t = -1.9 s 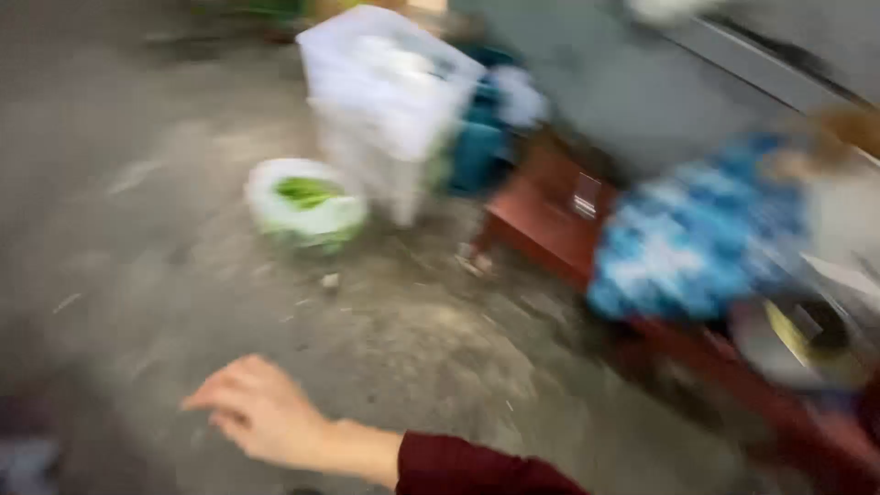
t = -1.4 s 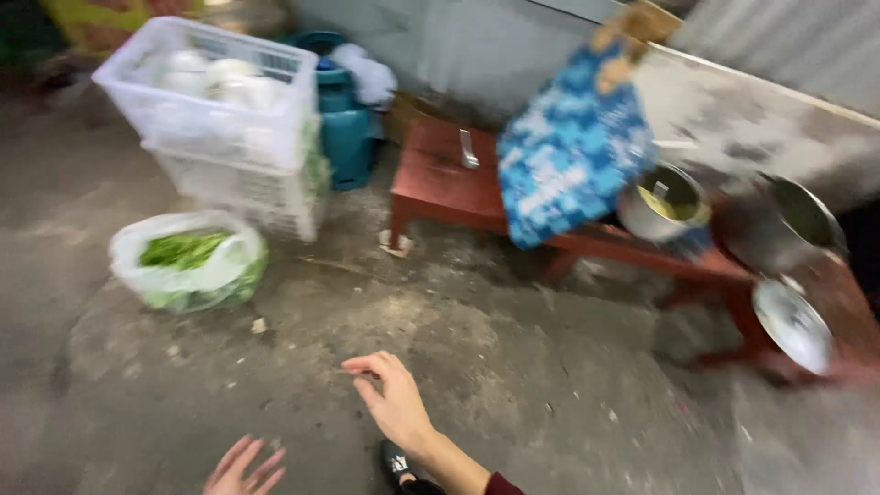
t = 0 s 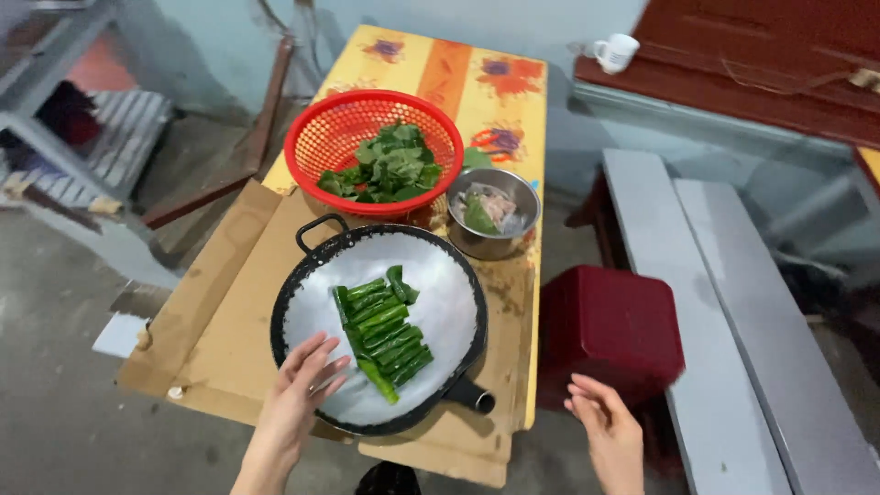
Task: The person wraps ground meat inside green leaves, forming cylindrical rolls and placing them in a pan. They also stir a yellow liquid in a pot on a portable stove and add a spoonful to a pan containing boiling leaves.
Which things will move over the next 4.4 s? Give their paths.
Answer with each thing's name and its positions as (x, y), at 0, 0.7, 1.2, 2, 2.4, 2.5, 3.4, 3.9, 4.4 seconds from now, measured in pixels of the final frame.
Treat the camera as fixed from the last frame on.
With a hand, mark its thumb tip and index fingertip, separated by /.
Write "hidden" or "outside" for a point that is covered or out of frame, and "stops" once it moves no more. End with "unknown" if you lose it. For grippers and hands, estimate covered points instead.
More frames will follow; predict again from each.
large green wrapping leaf: (478, 216) (484, 217) (461, 190) (536, 210) (482, 192) (475, 194) (482, 236) (500, 221) (497, 223)
left hand: (322, 350)/(328, 336) (410, 317)/(397, 307) (470, 197)/(423, 184) (539, 216)/(520, 226) (481, 193)/(466, 200) (472, 198)/(455, 200) (476, 229)/(473, 238) (500, 209)/(491, 221) (499, 213)/(483, 224)
right hand: (579, 398)/(576, 381) (491, 218)/(475, 190) (459, 192)/(464, 175) (541, 200)/(515, 174) (484, 173)/(453, 163) (476, 174)/(454, 168) (513, 201)/(505, 194) (494, 210)/(496, 210) (502, 219)/(501, 216)

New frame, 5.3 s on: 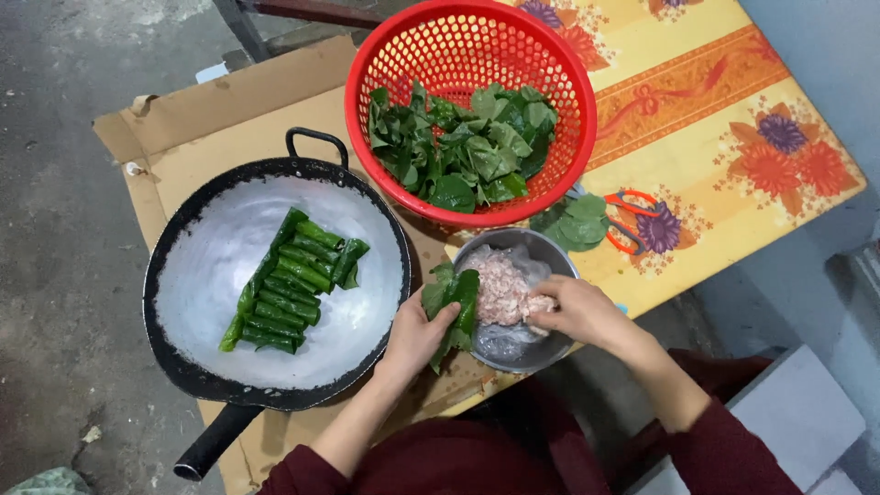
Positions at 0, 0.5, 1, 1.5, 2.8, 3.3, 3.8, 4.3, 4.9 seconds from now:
large green wrapping leaf: (454, 307) (482, 341) (465, 334) (459, 321) (458, 331) (452, 335) (446, 332) (445, 323) (445, 336)
left hand: (466, 304)/(449, 288) (498, 319)/(492, 300) (477, 297)/(473, 288) (454, 292)/(457, 283) (440, 296)/(452, 280) (448, 295)/(455, 281) (445, 295)/(446, 281) (438, 290)/(445, 285) (446, 308)/(437, 286)
right hand: (532, 317)/(531, 300) (483, 298)/(487, 276) (477, 318)/(475, 279) (514, 290)/(508, 278) (447, 313)/(445, 275) (450, 318)/(444, 285) (455, 300)/(449, 296) (518, 298)/(518, 294) (450, 319)/(447, 298)

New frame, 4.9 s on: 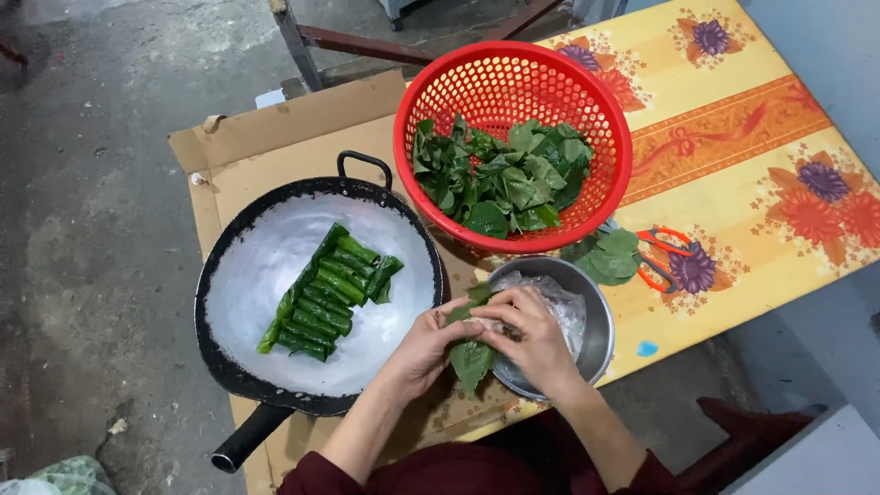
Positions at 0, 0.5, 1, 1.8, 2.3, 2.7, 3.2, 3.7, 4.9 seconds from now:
large green wrapping leaf: (470, 351) (474, 348) (467, 346) (465, 343) (466, 335) (470, 335) (462, 342) (466, 339) (382, 296)
left hand: (473, 323)/(464, 303) (473, 308)/(478, 305) (488, 317)/(466, 306) (482, 314)/(458, 302) (464, 308)/(455, 302) (466, 320)/(459, 301) (468, 317)/(468, 301) (466, 315)/(467, 302) (390, 310)/(393, 297)
right hand: (477, 333)/(475, 313) (478, 324)/(473, 306) (487, 324)/(486, 318) (482, 327)/(480, 312) (525, 324)/(527, 327) (520, 319)/(510, 309) (472, 338)/(475, 301) (488, 319)/(484, 288) (395, 287)/(401, 289)

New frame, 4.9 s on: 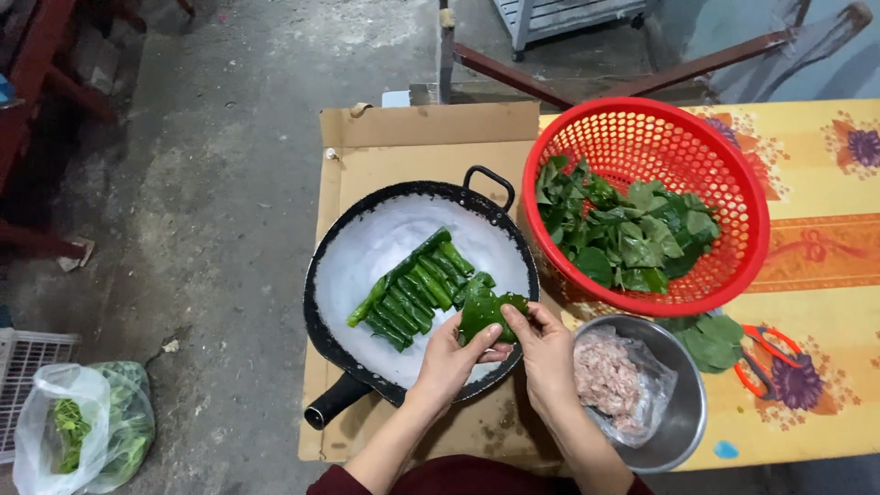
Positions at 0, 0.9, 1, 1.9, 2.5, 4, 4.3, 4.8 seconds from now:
large green wrapping leaf: (488, 312) (455, 283) (459, 270) (461, 248) stops
round green wrapping leaf: (593, 267) (593, 267) (593, 267) (593, 267) (630, 234) (583, 268) (614, 263) (563, 298)
left hand: (497, 328)/(497, 316) (450, 285)/(442, 266) (441, 266)/(413, 254) (465, 287)/(442, 268) (502, 302)/(490, 278) (547, 307)/(552, 302) (555, 301)/(560, 297) (537, 258)/(579, 277)
right hand: (505, 308)/(509, 311) (463, 299)/(473, 293) (467, 266)/(477, 262) (576, 221)/(584, 219) (659, 237)/(678, 236) (587, 264)/(600, 260) (641, 252)/(646, 254) (655, 353)/(644, 351)

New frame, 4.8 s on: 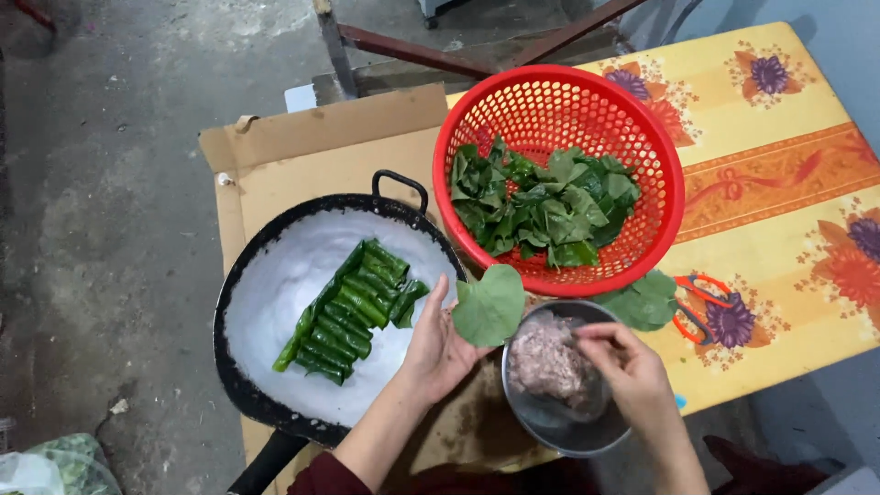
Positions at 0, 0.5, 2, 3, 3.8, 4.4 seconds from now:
round green wrapping leaf: (488, 305) (494, 352) (502, 391) stops
left hand: (447, 276)/(496, 285) (479, 337)/(496, 333) (493, 358)/(514, 365) (492, 366)/(504, 362) (507, 382)/(503, 360) (487, 393)/(495, 362)
right hand: (583, 347)/(575, 344) (549, 386)/(573, 346) (511, 392)/(506, 368) (504, 386)/(492, 370) (551, 383)/(552, 373) (502, 398)/(501, 361)

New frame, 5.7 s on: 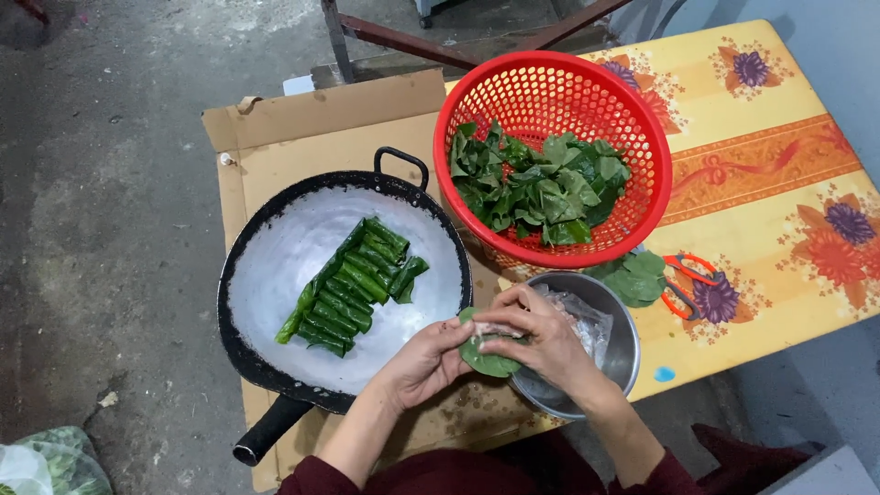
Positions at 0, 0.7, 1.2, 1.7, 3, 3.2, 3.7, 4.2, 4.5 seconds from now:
round green wrapping leaf: (491, 346) (487, 337) (497, 334) (493, 343) (498, 349) (498, 347) (497, 339) (504, 327) (486, 305)
left hand: (472, 326)/(491, 320) (503, 320)/(495, 308) (491, 315)/(499, 307) (513, 336)/(504, 317) (488, 338)/(505, 313) (486, 337)/(504, 316) (482, 326)/(498, 310) (497, 323)/(504, 310) (487, 321)/(484, 297)
right hand: (480, 347)/(477, 321) (521, 326)/(513, 321) (560, 321)/(555, 313) (517, 333)/(518, 325) (490, 341)/(488, 328) (486, 343)/(487, 325) (503, 338)/(500, 313) (507, 333)/(505, 327) (496, 303)/(502, 299)

